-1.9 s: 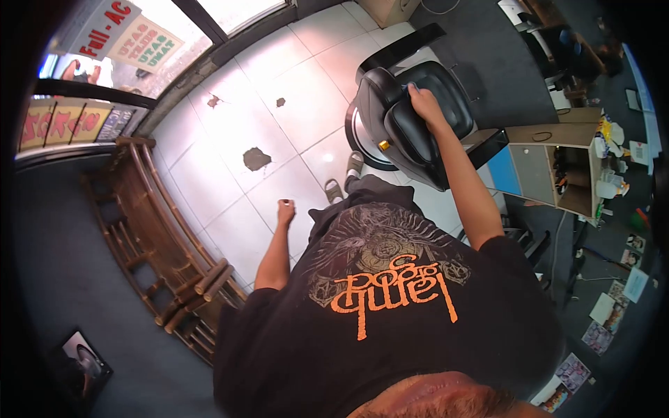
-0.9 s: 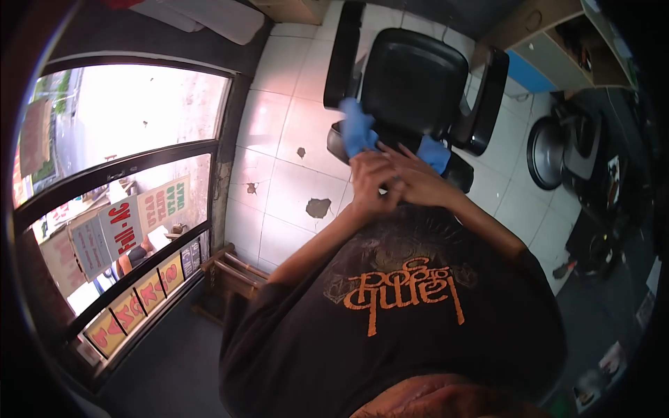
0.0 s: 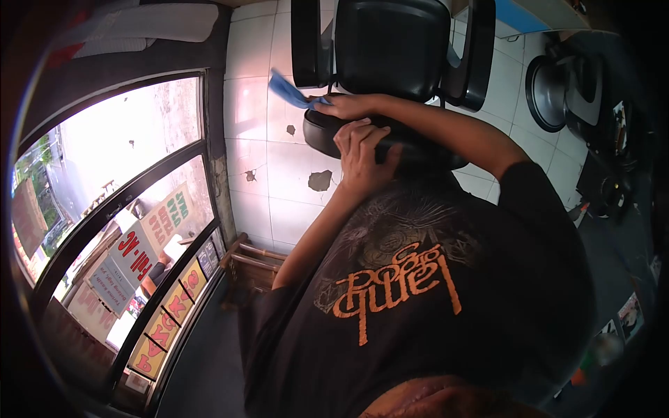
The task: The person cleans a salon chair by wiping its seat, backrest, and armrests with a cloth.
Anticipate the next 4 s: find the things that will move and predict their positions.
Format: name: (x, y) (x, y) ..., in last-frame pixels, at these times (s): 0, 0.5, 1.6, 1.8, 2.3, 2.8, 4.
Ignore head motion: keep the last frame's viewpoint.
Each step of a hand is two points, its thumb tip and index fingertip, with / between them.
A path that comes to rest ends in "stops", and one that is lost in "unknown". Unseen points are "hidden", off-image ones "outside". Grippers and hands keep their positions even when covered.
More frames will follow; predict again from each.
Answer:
blue cleaning cloth: (292, 93) (429, 98) (424, 95) (405, 102) (434, 93) (446, 111) (415, 90)
left hand: (397, 145)/(386, 128) (399, 137)/(378, 118) (397, 133)/(377, 117) (396, 134)/(378, 119) (392, 131)/(374, 117) (388, 131)/(376, 118) (379, 128)/(371, 121)
right hand: (312, 109)/(314, 106) (431, 103)/(435, 111) (427, 110)/(432, 120) (396, 121)/(394, 124) (427, 101)/(427, 114) (472, 132)/(460, 121) (409, 105)/(421, 113)

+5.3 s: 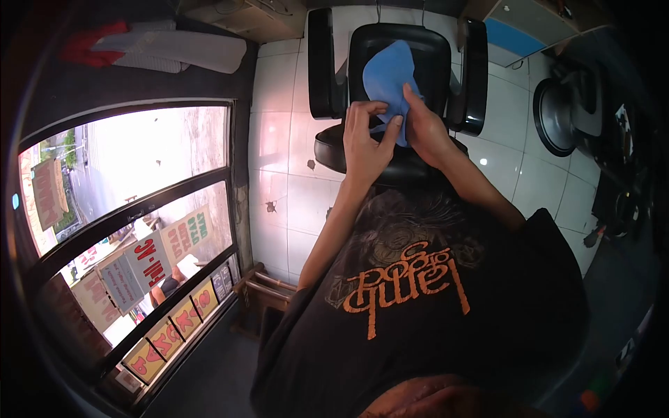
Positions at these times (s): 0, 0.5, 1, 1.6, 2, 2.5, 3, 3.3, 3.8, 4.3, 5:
blue cleaning cloth: (390, 82) (371, 154) (351, 137) (305, 152) (269, 114) (303, 184) (273, 142) (335, 167) (350, 149) (352, 111) (391, 110)
left hand: (392, 119)/(381, 110) (330, 112)/(333, 128) (270, 136)/(278, 140) (261, 162)/(244, 143) (240, 147)/(236, 152) (312, 193)/(288, 163) (299, 152)/(268, 133) (328, 171)/(323, 149) (345, 139)/(348, 133) (351, 102)/(356, 104) (399, 99)/(392, 102)
right hand: (410, 83)/(381, 94) (408, 105)/(404, 124) (492, 107)/(460, 108) (378, 145)/(374, 102) (327, 120)/(346, 115) (333, 228)/(315, 210) (399, 140)/(397, 134) (399, 148)/(398, 144) (446, 137)/(442, 142) stops

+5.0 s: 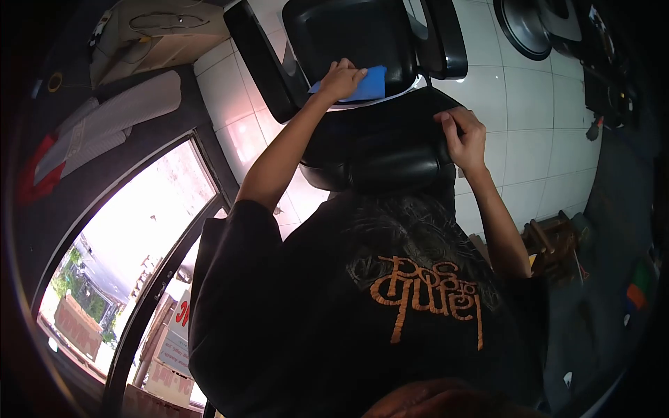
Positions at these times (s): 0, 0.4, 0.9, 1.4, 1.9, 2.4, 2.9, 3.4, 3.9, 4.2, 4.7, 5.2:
blue cleaning cloth: (361, 86) (377, 102) (434, 78) (344, 101) (449, 87) (395, 114) (422, 86) (320, 115) (334, 102) (309, 127) (298, 116) (214, 100)
left hand: (365, 71)/(358, 75) (382, 108)/(371, 102) (433, 82)/(421, 90) (345, 104)/(337, 114) (446, 91)/(440, 92) (384, 120)/(385, 112) (438, 102)/(433, 101) (329, 120)/(327, 117) (332, 98)/(330, 105) (292, 133)/(308, 131) (294, 127)/(316, 129) (208, 112)/(221, 94)
right hand: (446, 116)/(441, 118) (445, 116)/(441, 120) (448, 114)/(442, 117) (447, 114)/(442, 117) (450, 115)/(443, 117) (452, 113)/(450, 103) (458, 112)/(459, 98) (454, 111)/(452, 101) (453, 110)/(450, 103) (453, 111)/(448, 106) (450, 108)/(445, 109) (449, 110)/(445, 110)

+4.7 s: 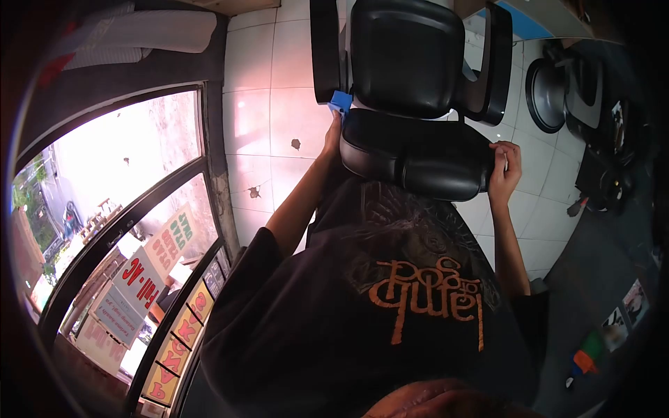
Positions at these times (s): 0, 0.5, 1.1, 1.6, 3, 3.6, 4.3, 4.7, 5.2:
blue cleaning cloth: (340, 102) (282, 45) (331, 81) (326, 60) (330, 123) (339, 107) (320, 128) (336, 111) (337, 109)
left hand: (334, 110)/(349, 122) (273, 51)/(288, 43) (342, 102)/(338, 83) (345, 58)/(336, 40) (326, 132)/(325, 129) (336, 112)/(350, 121) (313, 125)/(325, 130) (340, 112)/(357, 115) (338, 110)/(354, 115)

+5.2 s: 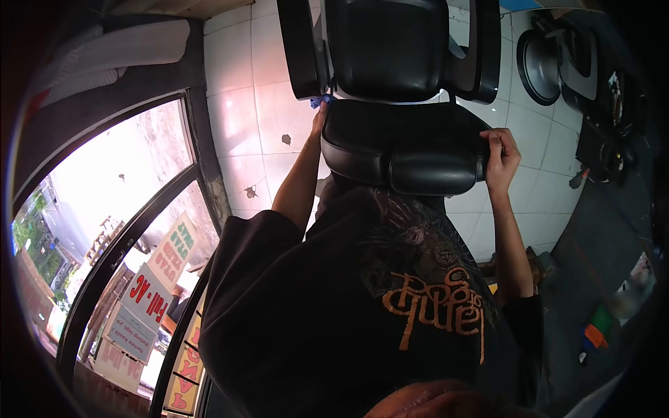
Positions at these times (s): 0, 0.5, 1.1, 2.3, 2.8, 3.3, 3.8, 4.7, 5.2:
blue cleaning cloth: (320, 101) (324, 79) (346, 84) (378, 57) (376, 15) (345, 28) (353, 80) (452, 78) (437, 6)
left hand: (321, 102)/(339, 105) (309, 83)/(325, 86) (356, 91)/(343, 91) (379, 87)/(388, 74) outside/(367, 6) (358, 48)/(353, 32) (369, 92)/(361, 94) (459, 70)/(454, 74) (448, 10)/(446, 1)

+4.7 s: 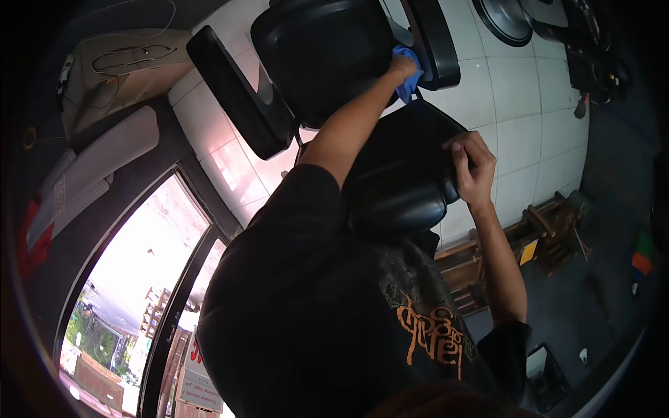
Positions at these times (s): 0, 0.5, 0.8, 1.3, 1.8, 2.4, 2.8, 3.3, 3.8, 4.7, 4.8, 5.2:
blue cleaning cloth: (409, 71) (360, 3) (376, 70) (322, 80) (293, 14) (369, 91) outside (388, 80) (323, 114) (281, 46) (286, 59) (333, 109)
left hand: (412, 60)/(410, 64) (371, 2)/outside (382, 101)/(389, 89) (307, 103)/(318, 95) (295, 3)/(287, 6) (372, 101)/(367, 100) outside (382, 115)/(391, 106) (303, 130)/(307, 130) (288, 69)/(281, 59) (298, 84)/(292, 72) (342, 113)/(333, 115)

